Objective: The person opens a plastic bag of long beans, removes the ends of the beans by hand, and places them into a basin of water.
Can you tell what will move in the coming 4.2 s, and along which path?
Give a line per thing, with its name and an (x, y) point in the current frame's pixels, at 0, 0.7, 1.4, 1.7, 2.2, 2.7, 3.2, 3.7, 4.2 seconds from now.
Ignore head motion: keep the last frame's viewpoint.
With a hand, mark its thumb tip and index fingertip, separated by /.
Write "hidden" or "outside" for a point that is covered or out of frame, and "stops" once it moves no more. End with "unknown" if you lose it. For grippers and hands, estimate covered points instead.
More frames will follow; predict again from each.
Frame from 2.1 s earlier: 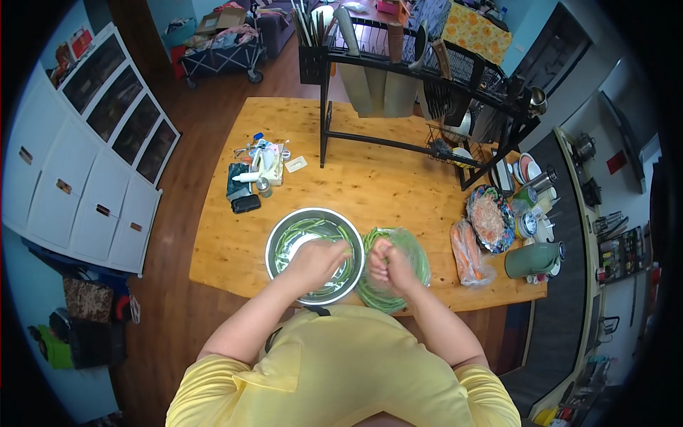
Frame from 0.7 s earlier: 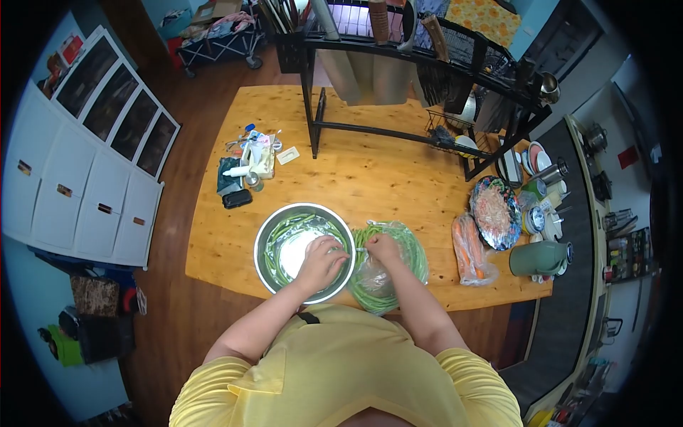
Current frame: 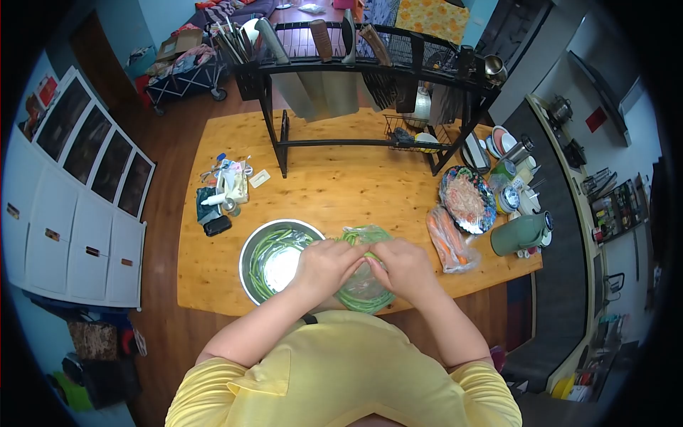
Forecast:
single green long bean: (361, 259) (324, 271) (256, 272) (307, 283) (327, 239) (325, 272) (327, 260) (320, 273) (320, 271)
left hand: (361, 260)/(365, 247) (319, 249)/(329, 250) (226, 218)/(229, 208) (289, 247)/(276, 232) (312, 246)/(317, 257) (317, 298)/(325, 291) (300, 285)/(308, 282) (306, 288)/(309, 291) (297, 291)/(304, 289)
right hand: (372, 261)/(376, 253) (374, 239)/(374, 258) (358, 261)/(355, 256) (338, 276)/(328, 269) (359, 247)/(355, 236) (330, 242)/(316, 245) (353, 231)/(335, 240) (357, 231)/(355, 222) (356, 232)/(343, 229)

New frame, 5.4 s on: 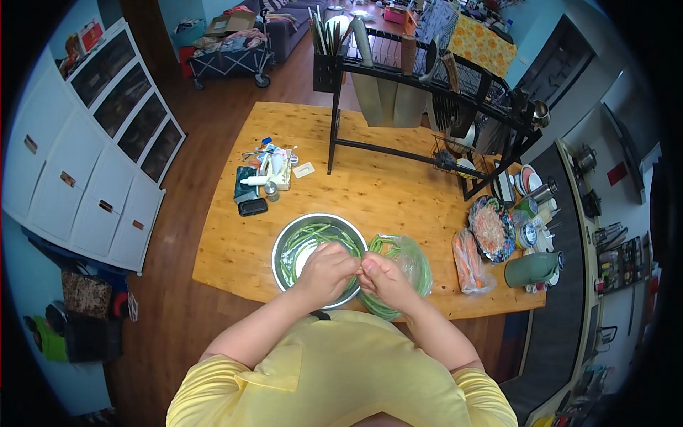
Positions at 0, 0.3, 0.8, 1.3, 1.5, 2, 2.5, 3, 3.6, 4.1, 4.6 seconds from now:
single green long bean: (355, 271) (353, 263) (310, 241) hidden hidden hidden hidden hidden hidden hidden hidden
bunch of green long beans: hidden hidden hidden hidden hidden hidden (371, 264) (389, 265) (440, 260) (393, 242) (399, 258)
left hand: (358, 271)/(357, 269) (353, 262)/(352, 260) (322, 225)/(318, 205) (370, 249)/(376, 241) (378, 281)/(381, 275) (377, 312)/(383, 306) (383, 302)/(391, 299) (386, 264)/(387, 239) (438, 268)/(441, 255) (400, 252)/(398, 250) (398, 267)/(395, 264)
right hand: (365, 261)/(363, 278) (361, 255)/(359, 272) (440, 237)/(431, 256) (414, 254)/(406, 256) (395, 254)/(390, 250) (377, 248)/(382, 253) (366, 251)/(375, 255) (398, 255)/(399, 248) (451, 269)/(458, 257) (426, 268)/(427, 255) (421, 266)/(420, 265)

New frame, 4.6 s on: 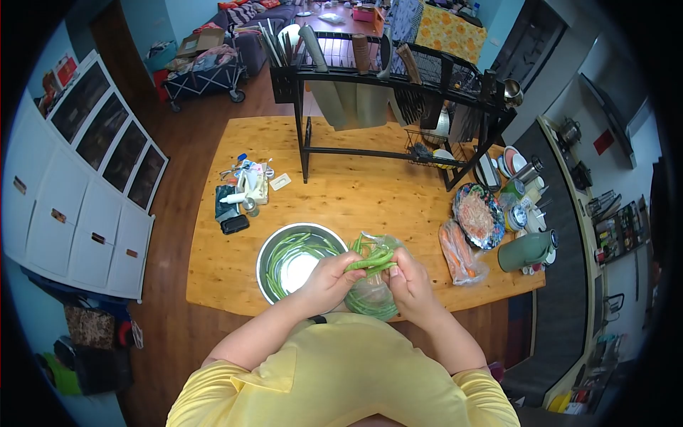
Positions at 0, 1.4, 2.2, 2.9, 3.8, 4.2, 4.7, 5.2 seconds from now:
clear plastic bag of long beans: (374, 280) (374, 280) (374, 280) (374, 280) (377, 286) (367, 293) stops
bunch of green long beans: (365, 263) (350, 279) (351, 288) (354, 284) (303, 265) (319, 264) (341, 247) (309, 258)
left hand: (365, 272)/(363, 269) (348, 289)/(344, 280) (346, 299)/(341, 289) (354, 296)/(346, 286) (261, 221)/(290, 236) (278, 218)/(306, 232) (356, 303)/(365, 276) (306, 238)/(317, 253)
right hand: (387, 269)/(387, 268) (382, 288)/(385, 284) (372, 281)/(357, 277) (374, 270)/(371, 283) (379, 264)/(372, 250) (334, 289)/(331, 269) (339, 239)/(327, 249) (346, 307)/(335, 294)

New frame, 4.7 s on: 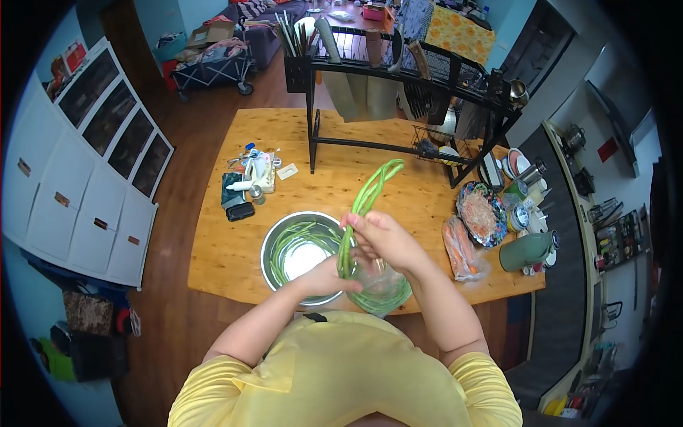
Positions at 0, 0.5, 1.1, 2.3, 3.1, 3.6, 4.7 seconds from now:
bunch of green long beans: (350, 230) (317, 241) (335, 233) (325, 241) (318, 246) (317, 252) (310, 251)
left hand: (361, 287)/(371, 260) (315, 220)/(325, 234) (336, 252)/(346, 246) (340, 260)/(334, 269) (344, 253)/(344, 246) (347, 260)/(346, 252) (342, 254)/(337, 251)
right hand: (349, 218)/(337, 229) (351, 292)/(340, 280) (353, 262)/(359, 274) (359, 270)/(367, 268) (366, 258)/(367, 240) (369, 256)/(368, 247) (361, 251)/(364, 261)

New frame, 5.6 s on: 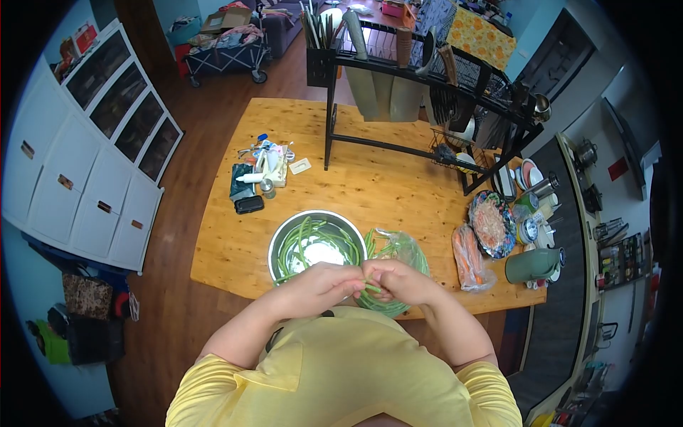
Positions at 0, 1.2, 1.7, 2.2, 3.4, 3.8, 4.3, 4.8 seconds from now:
clear plastic bag of long beans: (393, 269) (393, 269) (393, 269) (404, 273) (401, 268) (402, 273) (401, 274) (401, 281)
bunch of green long beans: (320, 274) (322, 238) (321, 232) (321, 232) hidden hidden hidden hidden
bunch of green long beans: hidden hidden hidden hidden (375, 241) (402, 256) (457, 258) (441, 262)
left hand: (360, 285)/(359, 290) (313, 227)/(304, 222) (369, 264)/(373, 247) (383, 305)/(395, 289) (369, 308)/(382, 291) (368, 303)/(379, 295) (368, 306)/(380, 296) (425, 301)/(429, 242)
right hand: (370, 277)/(375, 288) (432, 249)/(428, 260) (446, 245)/(439, 256) (399, 255)/(390, 261) (362, 242)/(370, 242) (408, 243)/(403, 244) (476, 242)/(473, 241) (436, 272)/(439, 259)

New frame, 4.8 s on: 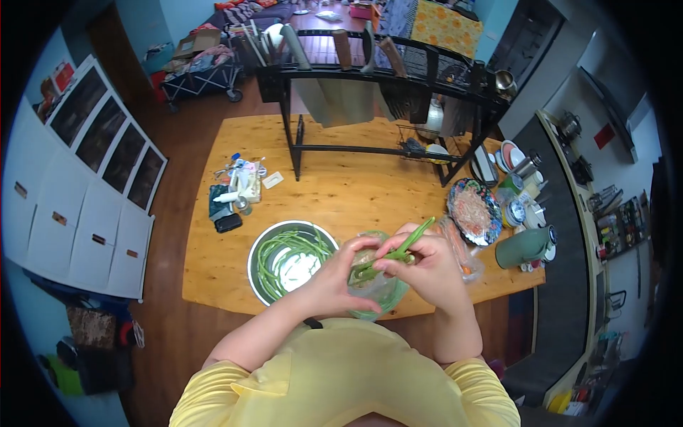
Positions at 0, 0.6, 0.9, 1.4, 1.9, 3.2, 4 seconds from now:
bunch of green long beans: (386, 258) (325, 275) (324, 279) (329, 293) (315, 270) (327, 290) (323, 296)
left hand: (378, 299)/(374, 240) (323, 287)/(324, 276) (323, 291)/(324, 279) (327, 302)/(331, 292) (313, 283)/(323, 281) (326, 297)/(332, 294) (336, 302)/(343, 294)
right hand: (378, 269)/(380, 256) (350, 272)/(355, 260) (342, 288)/(346, 277) (342, 302)/(344, 296) (387, 259)/(377, 274) (358, 265)/(351, 282) (345, 301)/(337, 289)

